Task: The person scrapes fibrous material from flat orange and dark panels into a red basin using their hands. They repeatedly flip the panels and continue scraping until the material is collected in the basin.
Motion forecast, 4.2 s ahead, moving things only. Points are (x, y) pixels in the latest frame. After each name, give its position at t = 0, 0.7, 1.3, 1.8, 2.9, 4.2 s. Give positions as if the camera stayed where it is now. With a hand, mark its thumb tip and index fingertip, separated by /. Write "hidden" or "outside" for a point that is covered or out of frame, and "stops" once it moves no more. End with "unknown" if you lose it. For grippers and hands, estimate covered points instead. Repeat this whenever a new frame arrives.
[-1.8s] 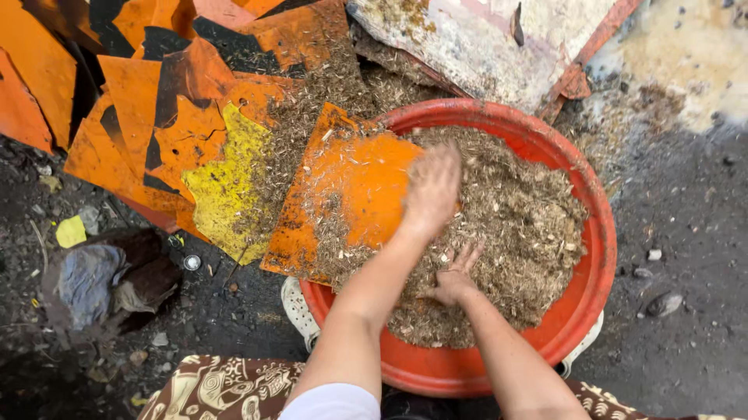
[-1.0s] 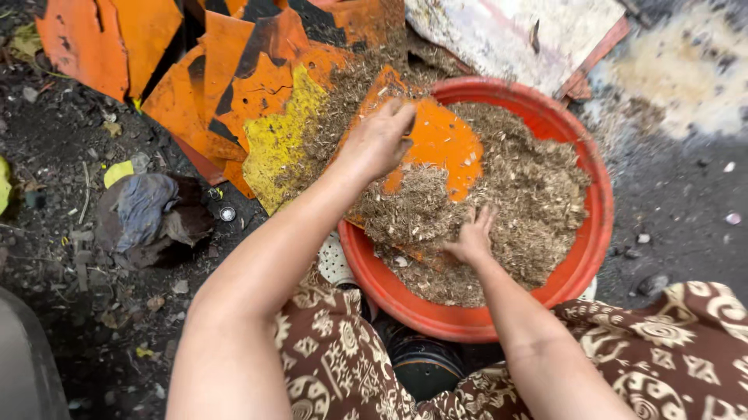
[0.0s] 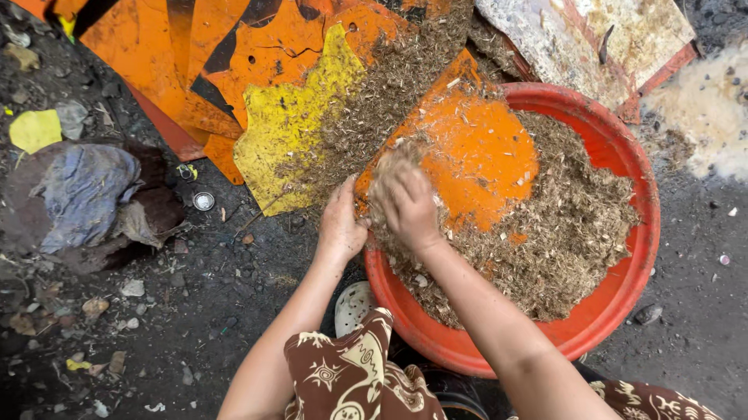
orange flat panel: (453, 157) (463, 160) (459, 163) (462, 166) (469, 158) (466, 171)
handful of brown sawdust: (397, 169) (467, 132) (405, 175) (455, 182) (530, 120) (435, 173)
right hand: (380, 198)/(391, 180) (437, 150)/(443, 143) (407, 169)/(409, 169) (446, 169)/(446, 172) (514, 110)/(520, 103) (424, 163)/(429, 153)

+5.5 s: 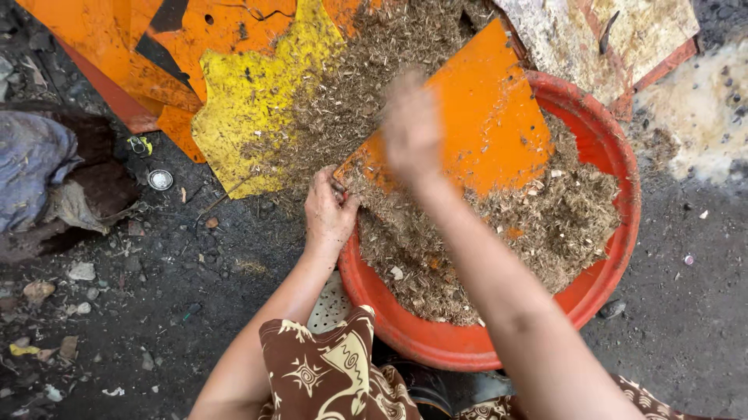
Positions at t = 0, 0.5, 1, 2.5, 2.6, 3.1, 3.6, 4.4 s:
orange flat panel: (458, 134) (455, 135) (460, 132) (456, 138) (463, 137) (469, 127) (473, 133) (523, 184)
handful of brown sawdust: (404, 99) (395, 120) (428, 97) hidden hidden hidden hidden hidden
left hand: (354, 196)/(332, 168) (345, 200)/(324, 165) (360, 198)/(333, 164) (354, 194)/(333, 163) (352, 194)/(331, 165) (340, 181)/(336, 164) (342, 175)/(343, 158) (469, 163)/(452, 149)
right hand: (394, 118)/(391, 97) (395, 126)/(402, 92) (423, 114)/(438, 81) (373, 144)/(375, 105) (352, 175)/(341, 142) (356, 179)/(348, 145) (357, 179)/(364, 148) (512, 233)/(543, 219)

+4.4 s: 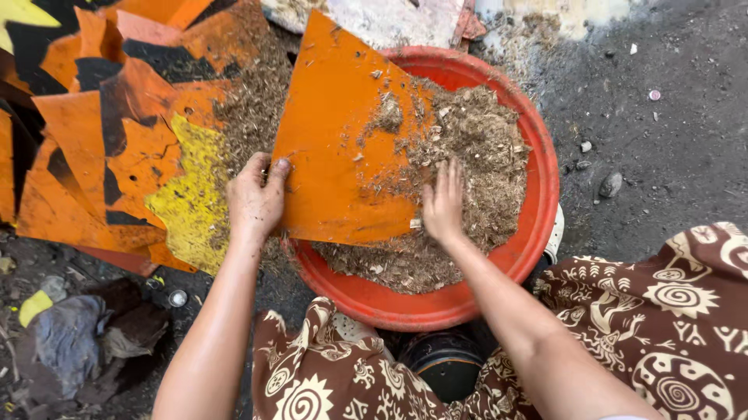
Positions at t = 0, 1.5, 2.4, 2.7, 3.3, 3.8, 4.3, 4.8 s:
orange flat panel: (351, 146) (307, 165) (301, 166) (296, 163) (304, 160) stops
handful of brown sawdust: hidden (412, 175) (359, 186) (375, 148) (375, 185) (345, 126) (386, 121) (435, 139)
left hand: (283, 162)/(274, 159) (321, 245)/(266, 210) (343, 256)/(303, 198) (344, 251)/(302, 196) (344, 247)/(304, 195) (343, 248)/(298, 198) (342, 246)/(295, 196) (343, 242)/(301, 194)
right hand: (420, 181)/(439, 153) (399, 175)/(418, 158) (359, 183)/(356, 182) (358, 141)/(373, 144) (368, 170)/(370, 164) (334, 141)/(329, 124) (369, 128)/(372, 133) (413, 140)/(412, 142)

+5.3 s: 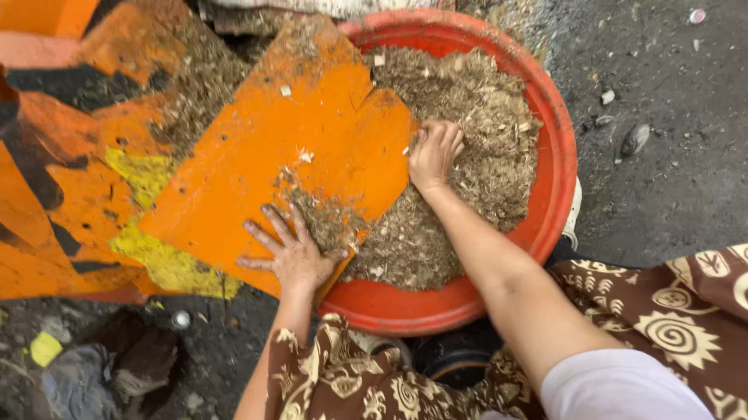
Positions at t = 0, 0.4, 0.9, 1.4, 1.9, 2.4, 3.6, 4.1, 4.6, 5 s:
orange flat panel: (286, 161) (279, 148) (283, 147) (285, 154) (288, 155) (303, 150) (315, 196) (299, 202) (302, 193) (313, 204)
handful of brown sawdust: (437, 134) (419, 104) (412, 82) (406, 67) (371, 183) (480, 92) (387, 54) (335, 70) (371, 59) (299, 157)
left hand: (347, 251)/(289, 206) (348, 249)/(287, 202) (350, 247)/(291, 201) (350, 243)/(292, 195) (349, 245)/(291, 196) (251, 242)/(204, 238) (286, 257)/(216, 253) (284, 258)/(219, 250) (291, 258)/(223, 257) (298, 259)/(229, 256)
right hand: (420, 140)/(424, 133) (395, 115)/(414, 95) (395, 99)/(394, 94) (397, 77)/(400, 64) (369, 179)/(350, 167) (452, 152)/(454, 98) (344, 76)/(361, 55) (318, 86)/(326, 74) (354, 62)/(360, 67) (284, 157)/(293, 147)

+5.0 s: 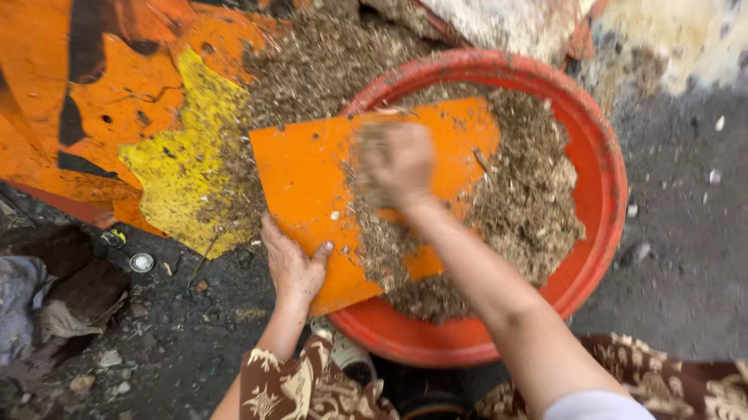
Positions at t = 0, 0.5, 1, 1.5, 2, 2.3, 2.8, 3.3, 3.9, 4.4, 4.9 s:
orange flat panel: (368, 198) (367, 196) (361, 191) (366, 194) (368, 195) (371, 188) (369, 183) (365, 180) (359, 153) (419, 126) (494, 102)
handful of brown sawdust: (383, 149) (436, 124) (407, 184) (402, 175) (404, 197) (377, 158) (393, 221) (396, 255) (414, 259) hidden hidden
left hand: (330, 245)/(265, 215) (333, 242)/(269, 210) (336, 240)/(272, 209) (335, 242)/(271, 210) (333, 245)/(273, 211) (335, 242)/(272, 209) (338, 242)/(275, 211) (338, 240)/(273, 210) (329, 225)/(269, 199) (433, 206)/(411, 176) outside
right hand: (370, 143)/(382, 138) (430, 124)/(431, 124) (397, 164)/(402, 166) (386, 167)/(390, 167) (395, 192)/(397, 189) (371, 157)/(376, 148) (381, 219)/(383, 212) (392, 245)/(399, 243) (400, 273)/(400, 262) (518, 270)/(524, 250) outside

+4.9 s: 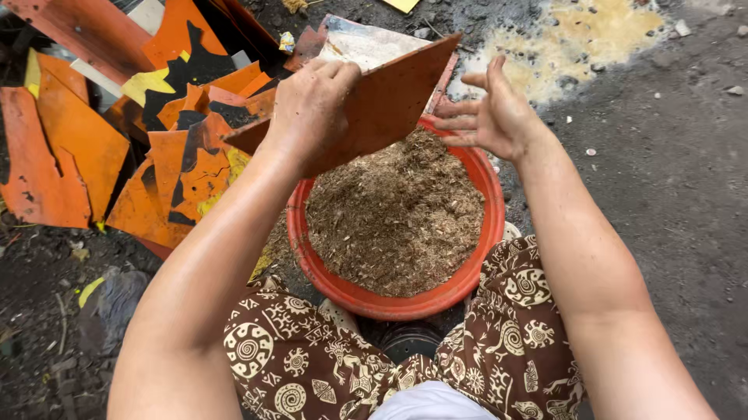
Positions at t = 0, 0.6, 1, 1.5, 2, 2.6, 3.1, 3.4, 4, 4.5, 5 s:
orange flat panel: (362, 107) (373, 127) (393, 136) (395, 66) (382, 152) outside outside outside hidden hidden hidden
left hand: (346, 105)/(352, 82) (340, 199)/(350, 178) (326, 164)/(301, 145) (246, 157)/(248, 156) (260, 151)/(255, 152) (253, 140)/(248, 141) (301, 137)/(296, 132) (314, 139)/(320, 140) (314, 133)/(299, 120) (369, 198)/(336, 158) (380, 201)/(338, 168)
right hand: (501, 68)/(466, 87) (415, 162)/(419, 161) (421, 156)/(416, 159) (394, 143)/(394, 134) (388, 205)/(394, 191) outside (425, 155)/(421, 138) (432, 166)/(418, 140) (464, 146)/(452, 121) (464, 123)/(464, 112) (424, 114)/(426, 119)

